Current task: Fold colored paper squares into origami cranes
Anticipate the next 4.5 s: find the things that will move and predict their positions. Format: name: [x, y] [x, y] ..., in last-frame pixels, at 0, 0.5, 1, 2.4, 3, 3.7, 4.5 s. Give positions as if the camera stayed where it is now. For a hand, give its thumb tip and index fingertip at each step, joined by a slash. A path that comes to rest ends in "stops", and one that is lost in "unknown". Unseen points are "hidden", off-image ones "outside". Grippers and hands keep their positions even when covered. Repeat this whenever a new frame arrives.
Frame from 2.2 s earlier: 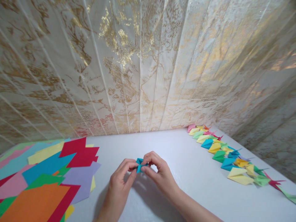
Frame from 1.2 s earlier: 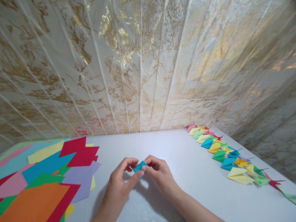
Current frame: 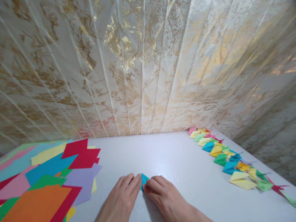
right hand: [148, 196]/[143, 194] [147, 190]/[141, 175] [156, 186]/[146, 176] [148, 177]/[148, 179] [148, 177]/[147, 179] [161, 183]/[148, 171] [148, 182]/[145, 187]

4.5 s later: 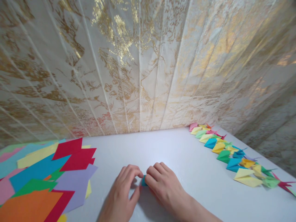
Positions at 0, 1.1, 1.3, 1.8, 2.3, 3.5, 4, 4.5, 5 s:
blue folded origami paper: [144, 181] [143, 183] [143, 183] [143, 184] [141, 186] [144, 172] [142, 176] [139, 176] [142, 177]
left hand: [135, 186]/[141, 183] [137, 183]/[135, 190] [135, 183]/[135, 190] [133, 185]/[139, 182] [127, 192]/[138, 185] [145, 173]/[144, 176] [141, 177]/[138, 175] [143, 179]/[138, 176] [144, 182]/[143, 191]
right hand: [148, 183]/[145, 188] [148, 183]/[150, 184] [148, 184]/[150, 184] [153, 178]/[149, 178] [151, 187]/[140, 183] [141, 181]/[146, 174] [148, 179]/[141, 178] [143, 179]/[142, 184] [145, 176]/[144, 174]

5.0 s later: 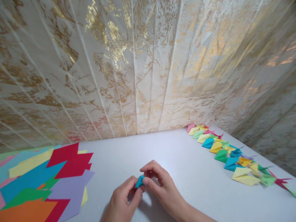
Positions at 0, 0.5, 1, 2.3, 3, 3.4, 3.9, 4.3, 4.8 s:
blue folded origami paper: [140, 181] [143, 184] [147, 182] [142, 179] [142, 178] [142, 181] [142, 183] stops
left hand: [142, 185]/[141, 195] [147, 188]/[143, 196] [145, 189]/[141, 201] [139, 183]/[140, 184] [139, 185]/[139, 191] [139, 180]/[138, 187] [141, 179]/[133, 180] [142, 181]/[137, 182] [141, 180]/[140, 188]
right hand: [142, 180]/[142, 178] [142, 177]/[148, 183] [140, 184]/[147, 190] [143, 181]/[143, 182] [143, 183]/[143, 185] [142, 178]/[145, 184] [142, 181]/[144, 173] [142, 181]/[146, 187] [141, 181]/[147, 185]

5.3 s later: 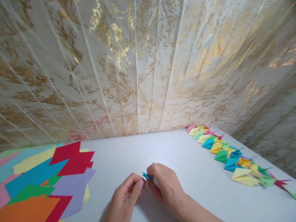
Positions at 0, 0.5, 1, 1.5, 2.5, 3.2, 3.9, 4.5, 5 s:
blue folded origami paper: [148, 177] [141, 184] [143, 183] [143, 182] [142, 183] [144, 179] [142, 178] [140, 176] [142, 180]
left hand: [142, 178]/[142, 191] [141, 175]/[137, 191] [144, 177]/[140, 192] [143, 177]/[140, 194] [143, 178]/[139, 193] [145, 181]/[140, 194] [143, 180]/[140, 191] [140, 181]/[136, 172] [142, 182]/[141, 182]
right hand: [151, 178]/[148, 182] [146, 185]/[140, 188] [144, 186]/[145, 192] [145, 181]/[149, 180] [142, 182]/[147, 186] [144, 179]/[149, 179] [143, 178]/[146, 184] [145, 176]/[142, 176] [143, 181]/[139, 181]

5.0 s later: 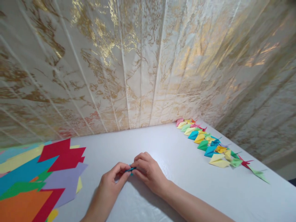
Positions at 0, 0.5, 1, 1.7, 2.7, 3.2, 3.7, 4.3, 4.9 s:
blue folded origami paper: [131, 170] [127, 163] [129, 184] [131, 182] [133, 185] [131, 184] [128, 188] [130, 190] [131, 191]
left hand: [131, 171]/[131, 171] [125, 163]/[124, 166] [127, 184]/[125, 187] [122, 186]/[124, 183] [128, 189]/[135, 189] [125, 186]/[128, 183] [118, 192]/[124, 189] [123, 199]/[128, 190] [123, 200]/[128, 188]
right hand: [133, 170]/[129, 170] [137, 161]/[138, 166] [132, 183]/[130, 187] [138, 176]/[140, 178] [134, 182]/[134, 188] [134, 182]/[129, 179] [134, 188]/[127, 178] [140, 187]/[130, 175] [140, 189]/[129, 177]

